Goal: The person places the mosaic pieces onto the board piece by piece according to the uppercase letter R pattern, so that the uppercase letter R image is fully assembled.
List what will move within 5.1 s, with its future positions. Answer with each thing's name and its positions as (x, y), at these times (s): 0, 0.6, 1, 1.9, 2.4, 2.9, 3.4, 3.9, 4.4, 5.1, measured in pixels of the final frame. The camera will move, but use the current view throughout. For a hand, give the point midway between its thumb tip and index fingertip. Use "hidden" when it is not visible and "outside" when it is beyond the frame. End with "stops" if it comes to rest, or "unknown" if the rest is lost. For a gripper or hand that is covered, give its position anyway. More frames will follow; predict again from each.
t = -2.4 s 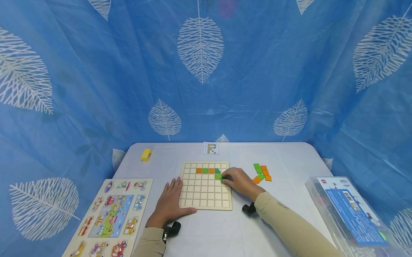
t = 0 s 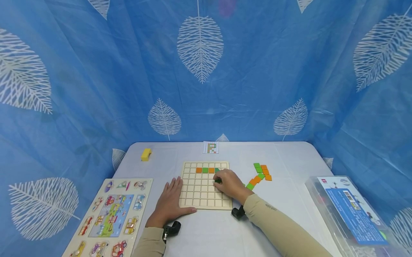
right hand: (214, 183) (215, 183) (215, 184) (221, 179) (232, 174) (241, 173) (247, 172) (251, 174) (253, 175) (253, 180)

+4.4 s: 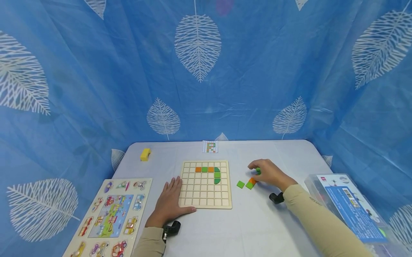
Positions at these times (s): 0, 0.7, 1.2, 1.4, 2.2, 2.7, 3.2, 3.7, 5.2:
orange square tile: (252, 181) (252, 181) (252, 181) (252, 181) (251, 180) (250, 178) (248, 176) (245, 177) (232, 180)
right hand: (252, 174) (252, 179) (252, 181) (251, 182) (250, 182) (250, 180) (248, 177) (245, 177) (231, 180)

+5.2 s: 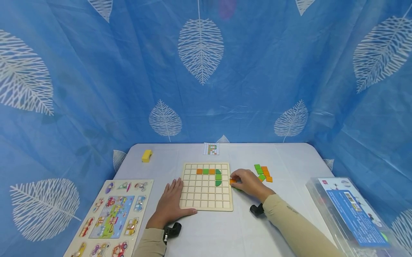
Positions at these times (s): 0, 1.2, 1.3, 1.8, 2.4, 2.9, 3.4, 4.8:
orange square tile: (233, 182) (221, 182) (220, 182) (215, 182) stops
right hand: (232, 182) (219, 183) (219, 183) (213, 182) (211, 182) (211, 183) (215, 182) (239, 178)

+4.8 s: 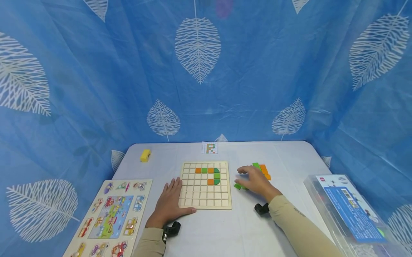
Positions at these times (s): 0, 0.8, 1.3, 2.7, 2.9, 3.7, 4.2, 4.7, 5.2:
light green square tile: (238, 186) (238, 186) (238, 186) (238, 183) (237, 183) (225, 179) (215, 180) (206, 180) (204, 181)
right hand: (238, 177) (237, 182) (237, 184) (238, 183) (237, 182) (224, 178) (214, 180) (205, 180) (203, 181)

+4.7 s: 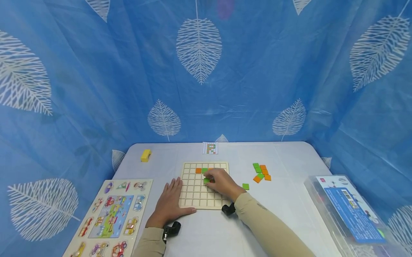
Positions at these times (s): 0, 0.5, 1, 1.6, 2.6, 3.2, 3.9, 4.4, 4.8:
right hand: (206, 181) (203, 182) (203, 182) (205, 182) (218, 180) (234, 179) (243, 181) (243, 183) (244, 187)

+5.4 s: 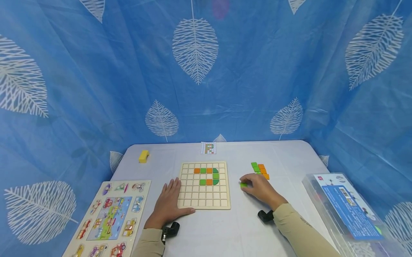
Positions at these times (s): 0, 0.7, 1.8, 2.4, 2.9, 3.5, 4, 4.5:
light green square tile: (244, 185) (232, 181) (212, 177) (204, 176) (201, 176) (197, 176) stops
right hand: (242, 186) (231, 181) (210, 178) (203, 176) (200, 175) (195, 176) (195, 176) (199, 175)

